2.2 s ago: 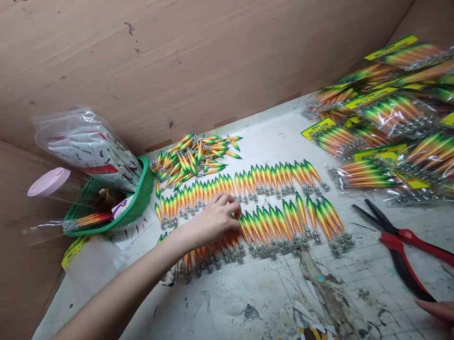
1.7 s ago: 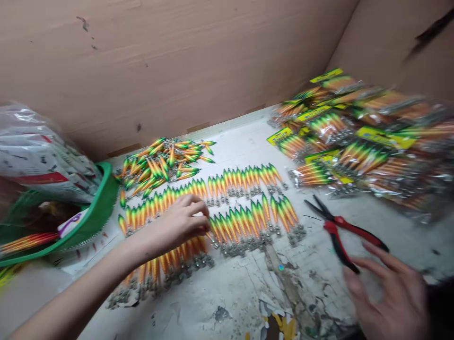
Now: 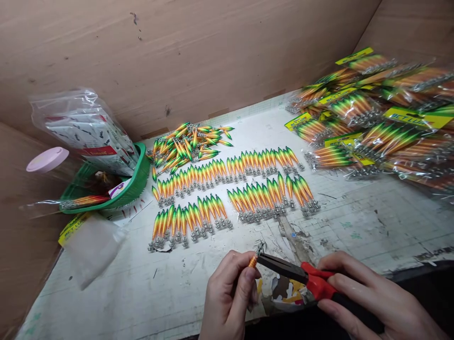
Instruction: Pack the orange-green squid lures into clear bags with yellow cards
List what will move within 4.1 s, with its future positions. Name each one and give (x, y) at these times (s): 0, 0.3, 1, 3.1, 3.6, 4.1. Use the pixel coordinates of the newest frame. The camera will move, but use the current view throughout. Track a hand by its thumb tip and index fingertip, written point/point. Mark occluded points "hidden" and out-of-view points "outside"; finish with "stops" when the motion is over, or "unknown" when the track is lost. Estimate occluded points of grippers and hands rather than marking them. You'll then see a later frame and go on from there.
red and black pliers: (316, 281) (314, 279) (316, 274) (368, 238) (370, 209) (371, 203)
orange-green squid lure: (253, 263) (253, 262) (242, 255) (228, 204) (228, 204) hidden
left hand: (254, 268)/(262, 270) (253, 267)/(264, 268) (237, 256)/(246, 247) unknown
right hand: (326, 304)/(315, 291) (323, 300)/(313, 285) (325, 287)/(318, 279) (370, 254)/(362, 247) (363, 219)/(377, 212) (369, 217)/(385, 211)

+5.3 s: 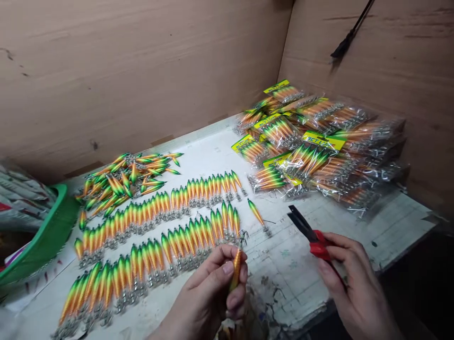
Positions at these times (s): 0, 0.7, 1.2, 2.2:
red and black pliers: (319, 246) outside outside (339, 276)
orange-green squid lure: (236, 268) (232, 298) (233, 298) (245, 244)
left hand: (233, 265)/(240, 268) (222, 320)/(234, 315) (225, 321)/(235, 313) (239, 247)/(244, 248)
right hand: (323, 265)/(316, 253) outside outside (336, 294)/(336, 286)

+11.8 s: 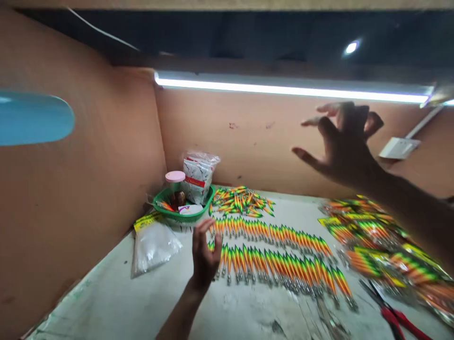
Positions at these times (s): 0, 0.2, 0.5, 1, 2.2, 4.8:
left hand: (217, 236)/(216, 224) (217, 249)/(209, 232) (228, 276)/(224, 259) (224, 274)/(222, 262) (217, 268)/(215, 257) (200, 238)/(198, 237)
right hand: (294, 150)/(307, 125) (332, 282)/(335, 268) outside outside outside unknown

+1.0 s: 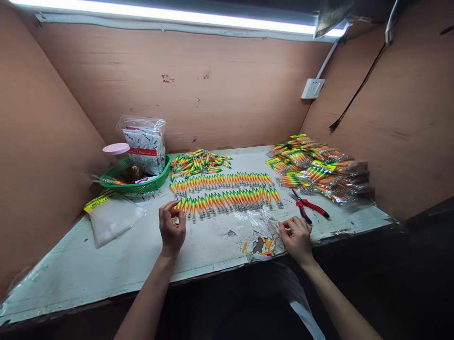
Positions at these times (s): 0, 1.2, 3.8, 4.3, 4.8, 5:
clear bag with yellow card: (112, 216) (112, 216) (112, 216) (120, 209) (129, 201) (193, 187)
left hand: (182, 212)/(178, 204) (175, 210)/(170, 203) (161, 198)/(160, 199) unknown

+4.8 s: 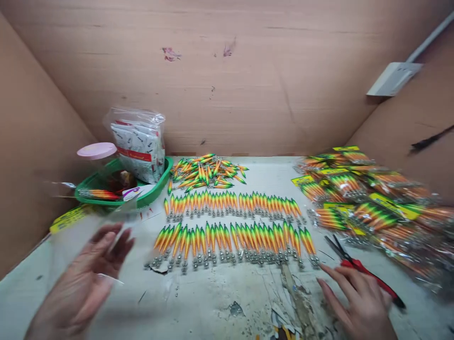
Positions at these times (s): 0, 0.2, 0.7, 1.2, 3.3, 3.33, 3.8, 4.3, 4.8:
clear bag with yellow card: (85, 247) (189, 223) (208, 231) (209, 242) (224, 261) (224, 261) (226, 253) (227, 260) (226, 260)
orange-green squid lure: (309, 243) (309, 243) (312, 241) (242, 260) (217, 254) stops
orange-green squid lure: (304, 243) (304, 243) (304, 243) (304, 243) (224, 254) (225, 254) (229, 255) (225, 256) (224, 255)
orange-green squid lure: hidden hidden (296, 242) (296, 242) (249, 276) (247, 273) (228, 252) stops
orange-green squid lure: hidden hidden hidden (285, 243) (285, 243) (285, 243) (285, 243) (296, 242) (303, 244)
left hand: (111, 243)/(112, 233) (187, 234)/(188, 229) (208, 237)/(208, 228) (218, 238)/(215, 234) (218, 240)/(225, 234) (218, 241)/(225, 234) (222, 244)/(233, 238) (218, 241)/(225, 235) (219, 243)/(225, 236)
right hand: (325, 282)/(321, 265) (324, 269)/(316, 251) (332, 267)/(324, 258) (266, 288)/(254, 283) (265, 309)/(257, 299) (265, 309)/(257, 299) (258, 281)/(246, 269) (301, 266)/(299, 255) (308, 268)/(307, 261)

